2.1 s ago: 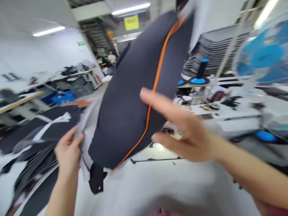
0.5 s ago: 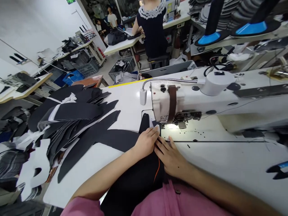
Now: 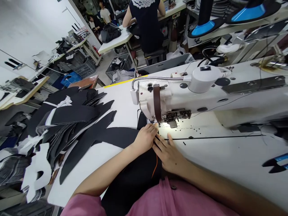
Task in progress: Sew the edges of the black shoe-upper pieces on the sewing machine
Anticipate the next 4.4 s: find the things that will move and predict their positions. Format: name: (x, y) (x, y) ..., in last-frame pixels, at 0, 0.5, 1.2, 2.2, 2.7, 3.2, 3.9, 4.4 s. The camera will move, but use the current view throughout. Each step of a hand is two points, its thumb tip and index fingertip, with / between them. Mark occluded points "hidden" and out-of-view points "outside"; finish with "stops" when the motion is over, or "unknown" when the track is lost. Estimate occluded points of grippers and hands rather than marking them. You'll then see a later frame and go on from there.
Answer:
black shoe-upper panel with orange piping: (137, 171) (138, 172) (139, 170) (140, 167) (138, 164) (139, 158) (140, 129) (138, 121)
curved black fabric strip: (122, 137) (123, 135) (123, 133) (131, 135) (130, 137) hidden hidden hidden
right hand: (162, 156)/(150, 143) (162, 156)/(152, 142) (163, 150)/(155, 138) (160, 152)/(156, 147) (160, 150)/(157, 144) (162, 150)/(158, 143) (161, 151)/(160, 146) (156, 159)/(157, 141)

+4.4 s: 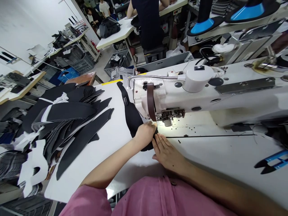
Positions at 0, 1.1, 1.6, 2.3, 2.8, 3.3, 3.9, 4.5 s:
black shoe-upper panel with orange piping: (135, 119) (130, 112) (128, 110) (113, 113) (88, 113) (121, 137) (142, 130) (144, 129)
small white-backed fabric piece: (34, 163) (34, 163) (34, 163) (20, 166) outside (70, 144) (136, 115) (138, 113)
left hand: (151, 130)/(153, 129) (151, 121)/(151, 123) (151, 116)/(150, 119) (50, 159)/(38, 155) (21, 164)/(23, 157) (109, 142)/(114, 136) (148, 119)/(148, 118) (150, 118)/(152, 115)
right hand: (151, 156)/(152, 139) (143, 152)/(141, 131) (141, 146)/(140, 128) (120, 130)/(114, 116) (111, 115)/(111, 111) (133, 151)/(133, 154) (158, 137)/(152, 133) (159, 135)/(154, 130)

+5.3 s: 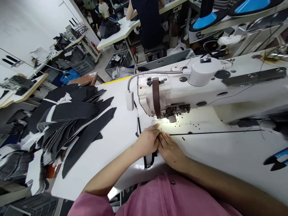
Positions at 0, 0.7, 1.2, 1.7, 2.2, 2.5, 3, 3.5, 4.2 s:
black shoe-upper panel with orange piping: (146, 125) (146, 122) (145, 117) (145, 114) (144, 112) (143, 110) (135, 112) (124, 117) (124, 111)
left hand: (156, 137)/(162, 133) (156, 137)/(161, 131) (153, 132)/(160, 128) (153, 127)/(158, 126) (153, 126)/(157, 125) (147, 121)/(150, 120) (153, 125)/(156, 124) (160, 131)/(159, 127) (158, 134)/(160, 128)
right hand: (161, 145)/(156, 137) (161, 144)/(156, 137) (158, 140)/(155, 129) (157, 140)/(155, 130) (169, 127)/(166, 125) (184, 119)/(182, 115) (162, 130)/(159, 131) (166, 129)/(163, 131) (164, 134)/(162, 135)

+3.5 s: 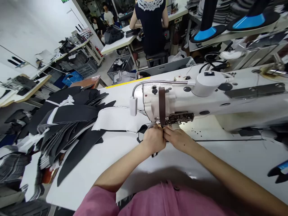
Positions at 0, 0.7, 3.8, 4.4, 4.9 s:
black shoe-upper panel with orange piping: (126, 121) (126, 115) outside hidden hidden
black shoe-upper panel with orange piping: hidden hidden (111, 172) (128, 169) (134, 172)
curved black fabric strip: (81, 149) (81, 149) (81, 149) (90, 142) (115, 147)
left hand: (162, 137)/(160, 132) (160, 139)/(161, 134) (54, 167)/(53, 160) (113, 129)/(115, 121) (152, 139)/(157, 130)
right hand: (167, 135)/(165, 137) (166, 140)/(164, 141) (138, 133)/(127, 129) (152, 150)/(141, 142) (157, 160)/(148, 149)

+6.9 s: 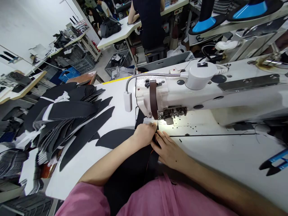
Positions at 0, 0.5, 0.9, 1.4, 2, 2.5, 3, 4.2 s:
black shoe-upper panel with orange piping: (134, 167) (134, 163) (135, 162) (133, 161) (135, 152) (136, 127) (135, 120) (132, 112)
curved black fabric strip: (120, 137) (124, 132) (128, 132) (125, 135) hidden hidden hidden hidden
left hand: (152, 133)/(154, 126) (152, 131)/(154, 124) (157, 132)/(155, 130) (154, 131)/(155, 128) (154, 132)/(155, 129) (153, 134)/(155, 128) (154, 129)/(154, 130) (153, 121)/(152, 125)
right hand: (157, 155)/(151, 140) (155, 152)/(152, 147) (157, 149)/(151, 142) (156, 146)/(152, 138) (156, 143)/(153, 137) (160, 147)/(155, 145) (159, 147)/(155, 137) (146, 152)/(144, 130)

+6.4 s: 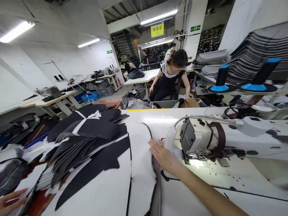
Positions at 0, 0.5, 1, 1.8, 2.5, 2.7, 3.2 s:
black shoe-upper panel with orange piping: (143, 171) (152, 172) (154, 178) (174, 166) (181, 167) (180, 166) (184, 161)
small white-backed fabric piece: hidden hidden (68, 137) (181, 151) (181, 151) (180, 151) hidden
right hand: (160, 154)/(150, 153) (170, 187)/(167, 190) (175, 199)/(169, 196) (196, 187)/(186, 181) (199, 179)/(190, 172) (197, 179)/(189, 172) (197, 193)/(188, 182)

